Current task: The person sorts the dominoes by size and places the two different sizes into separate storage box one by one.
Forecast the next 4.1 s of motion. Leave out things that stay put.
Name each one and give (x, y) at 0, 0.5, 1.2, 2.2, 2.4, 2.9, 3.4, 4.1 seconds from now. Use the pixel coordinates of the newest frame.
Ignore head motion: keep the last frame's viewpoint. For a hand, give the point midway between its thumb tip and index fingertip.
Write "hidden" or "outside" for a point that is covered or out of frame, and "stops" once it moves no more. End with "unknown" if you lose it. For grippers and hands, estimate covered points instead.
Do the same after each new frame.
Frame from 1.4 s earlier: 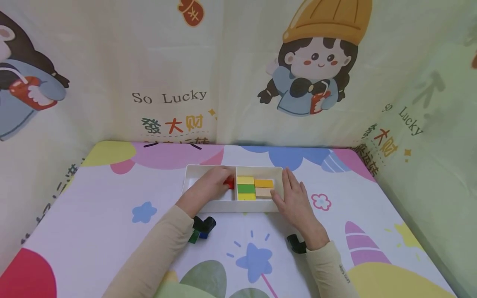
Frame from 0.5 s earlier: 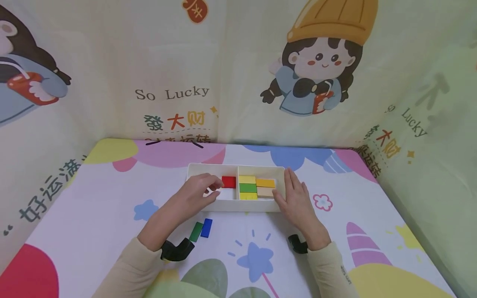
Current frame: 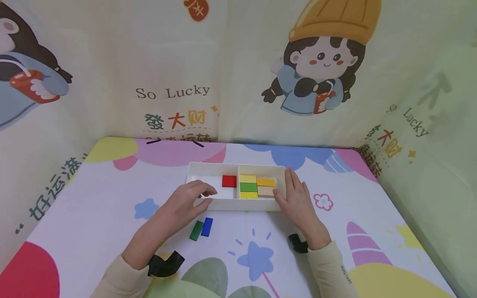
blue domino: (207, 227) (207, 227) (208, 227) (222, 225) (224, 224) stops
left hand: (213, 200) (212, 217) (213, 234) (224, 232) (225, 230) (225, 223) stops

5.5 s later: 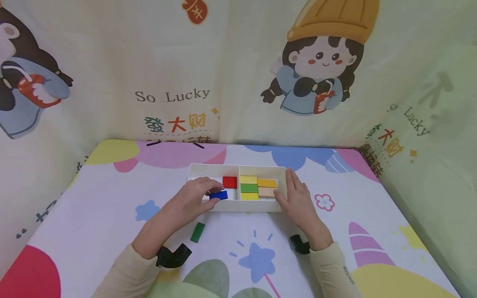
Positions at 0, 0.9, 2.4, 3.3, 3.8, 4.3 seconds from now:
blue domino: (218, 195) (221, 188) (230, 189) stops
left hand: (221, 198) (224, 190) (231, 190) (216, 198) (212, 217) (205, 227)

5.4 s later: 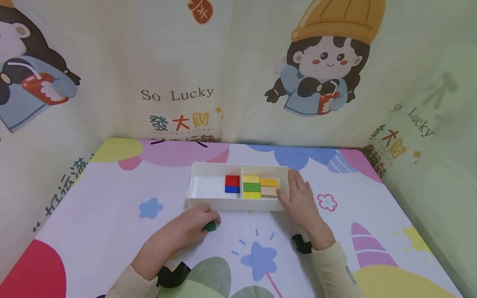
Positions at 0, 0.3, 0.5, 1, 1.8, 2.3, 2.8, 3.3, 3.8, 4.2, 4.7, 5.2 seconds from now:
dark green domino: (209, 226) (212, 224) (212, 224) (214, 226) (216, 226) (222, 221) (227, 206) (227, 194) (227, 189) (229, 191) (234, 192) (234, 193)
left hand: (210, 230) (213, 226) (212, 228) (215, 228) (218, 229) (223, 225) (227, 210) (228, 197) (228, 191) (231, 193) (234, 194) (235, 194)

